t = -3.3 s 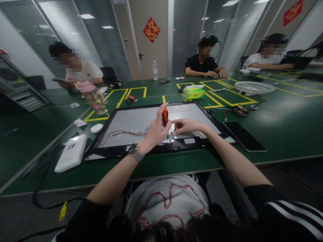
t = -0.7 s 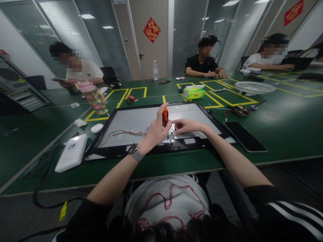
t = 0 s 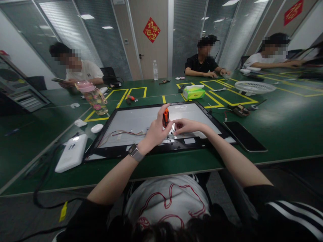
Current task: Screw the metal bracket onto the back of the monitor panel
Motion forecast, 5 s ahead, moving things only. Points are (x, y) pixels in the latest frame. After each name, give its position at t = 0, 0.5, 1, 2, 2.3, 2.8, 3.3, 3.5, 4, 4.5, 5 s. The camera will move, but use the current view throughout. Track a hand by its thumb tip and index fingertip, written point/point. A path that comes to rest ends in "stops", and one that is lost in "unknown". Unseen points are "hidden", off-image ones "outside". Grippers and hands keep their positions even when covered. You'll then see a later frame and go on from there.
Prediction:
left hand: (170, 123)/(168, 105) (171, 123)/(169, 105) (171, 123)/(169, 105) (172, 124)/(170, 106) (171, 124)/(169, 106) (171, 123)/(168, 105) (172, 124)/(169, 106) (172, 124)/(170, 106) (173, 125)/(170, 107) (174, 126)/(173, 109) (174, 126)/(173, 108)

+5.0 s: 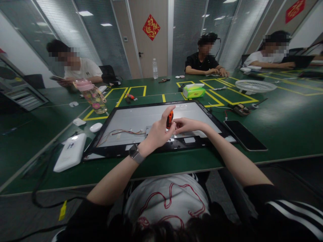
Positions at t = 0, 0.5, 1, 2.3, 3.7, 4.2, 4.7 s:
orange and black screwdriver: (170, 120) (170, 120) (170, 120) (176, 125) stops
left hand: (174, 125)/(173, 107) (174, 125)/(173, 107) (174, 125)/(173, 107) (178, 130)/(182, 114) stops

